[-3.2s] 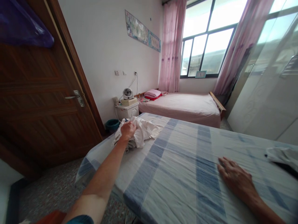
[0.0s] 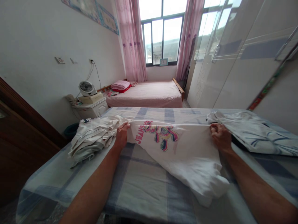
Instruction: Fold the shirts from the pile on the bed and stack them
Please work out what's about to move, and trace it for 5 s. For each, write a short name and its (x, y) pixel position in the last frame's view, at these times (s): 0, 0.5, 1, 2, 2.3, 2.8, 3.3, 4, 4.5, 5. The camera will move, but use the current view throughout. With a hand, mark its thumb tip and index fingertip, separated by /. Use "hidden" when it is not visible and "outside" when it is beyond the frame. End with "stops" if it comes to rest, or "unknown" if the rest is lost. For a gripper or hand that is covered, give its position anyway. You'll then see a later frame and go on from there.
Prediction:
white T-shirt with colorful bear print: (179, 149) (176, 130) (163, 143) (159, 143) (160, 143) (168, 122) (164, 125) (164, 125) (164, 125) (168, 154)
left hand: (130, 123)/(132, 126) (138, 90)/(143, 92) (123, 136)/(126, 143) (136, 128)/(132, 123) (135, 134)/(134, 135) (54, 68)/(66, 71) (138, 99)/(138, 95) (133, 143)/(136, 141) (124, 123)/(124, 125) (131, 123)/(131, 123)
right hand: (212, 127)/(209, 126) (217, 121)/(216, 121) (203, 125)/(200, 133) (202, 141)/(203, 137) (208, 157)/(207, 149) unknown

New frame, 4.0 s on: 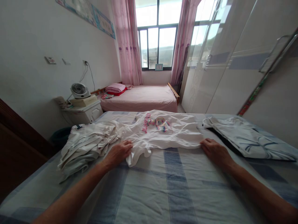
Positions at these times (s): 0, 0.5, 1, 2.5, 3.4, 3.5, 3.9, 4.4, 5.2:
white T-shirt with colorful bear print: (163, 131) (165, 133) (167, 161) (168, 154) (168, 154) (168, 155) (168, 155) (167, 157) (167, 158)
left hand: (131, 150)/(135, 149) (123, 131)/(123, 133) (129, 129)/(128, 129) (134, 124)/(137, 119) (134, 119)/(133, 121) (132, 120)/(131, 121) (144, 126)/(145, 124) (126, 138)/(126, 140) (140, 138)/(139, 132)
right hand: (202, 145)/(200, 145) (232, 135)/(226, 135) (210, 136)/(208, 136) (198, 127)/(193, 122) (196, 127)/(192, 123) (196, 127)/(192, 123) (195, 127)/(192, 122) (197, 133)/(195, 128) (184, 140)/(183, 133)

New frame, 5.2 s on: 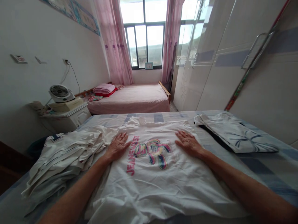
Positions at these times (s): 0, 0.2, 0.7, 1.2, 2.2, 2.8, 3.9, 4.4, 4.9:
white T-shirt with colorful bear print: (161, 162) (159, 162) (160, 161) (159, 161) (159, 157) (156, 88) (157, 135) (159, 135) (158, 137)
left hand: (131, 143)/(130, 136) (123, 138)/(126, 135) (114, 136)/(114, 139) (117, 132)/(114, 129) (115, 128)/(115, 122) (105, 68)/(96, 56) (118, 143)/(117, 136) (114, 139)/(115, 135) (129, 117)/(127, 117)
right hand: (177, 140)/(176, 133) (184, 136)/(184, 129) (189, 130)/(193, 128) (187, 128)/(188, 127) (194, 123)/(192, 120) (199, 73)/(201, 70) unknown

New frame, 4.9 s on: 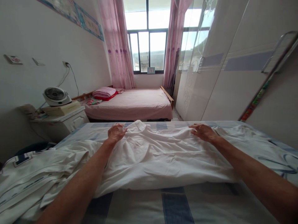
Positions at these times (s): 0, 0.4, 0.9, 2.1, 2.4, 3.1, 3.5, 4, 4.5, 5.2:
white T-shirt with colorful bear print: (162, 154) (161, 159) (160, 159) (160, 160) (161, 161) (164, 159) (163, 159) (163, 158) (164, 154) (166, 152)
left hand: (126, 128)/(124, 128) (126, 132)/(125, 133) (123, 130)/(123, 130) (123, 129)/(122, 129) (134, 124)/(132, 122) (133, 120)/(132, 119) (138, 123)/(141, 119) (144, 123)/(144, 125) (150, 141)/(150, 133) (139, 156)/(140, 147)
right hand: (193, 131)/(189, 129) (191, 131)/(192, 133) (191, 130)/(192, 131) (197, 128)/(194, 125) (194, 129)/(192, 129) (197, 125)/(197, 125) (196, 128)/(194, 126) (196, 128)/(194, 127) (178, 136)/(176, 128) (211, 149)/(215, 152)

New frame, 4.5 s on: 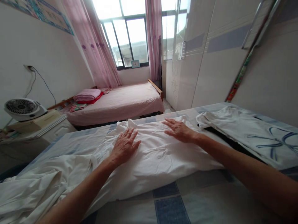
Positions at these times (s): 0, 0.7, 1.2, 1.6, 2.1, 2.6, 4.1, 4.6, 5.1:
white T-shirt with colorful bear print: (156, 151) (157, 150) (154, 150) (154, 149) (154, 151) (152, 150) (144, 150) (142, 157) (152, 152)
left hand: (138, 140)/(138, 132) (126, 161)/(127, 150) (122, 165)/(123, 153) (122, 165)/(123, 153) (123, 164)/(124, 153) (122, 164)/(123, 153) (124, 164)/(121, 149) (124, 164)/(124, 152) (142, 184)/(144, 164)
right hand: (167, 130)/(165, 122) (201, 137)/(206, 139) (202, 140)/(206, 139) (206, 145)/(212, 150) (208, 145)/(208, 138) (196, 148)/(194, 135) (100, 157)/(100, 154) (116, 134)/(117, 127) (170, 173)/(165, 153)

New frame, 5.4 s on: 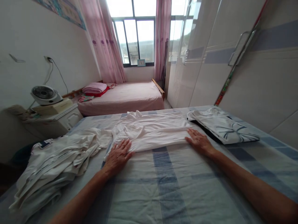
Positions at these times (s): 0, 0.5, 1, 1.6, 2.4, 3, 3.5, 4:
left hand: (132, 152)/(132, 144) (114, 147)/(113, 143) (115, 146)/(116, 147) (115, 145)/(116, 142) (117, 143)/(116, 138) (119, 143)/(119, 137) (118, 143)/(117, 139) (116, 143)/(119, 134)
right hand: (187, 138)/(186, 132) (194, 135)/(194, 131) (194, 136)/(193, 131) (195, 136)/(193, 132) (195, 134)/(193, 131) (188, 143)/(187, 143) (184, 146)/(178, 144) (156, 156)/(155, 154)

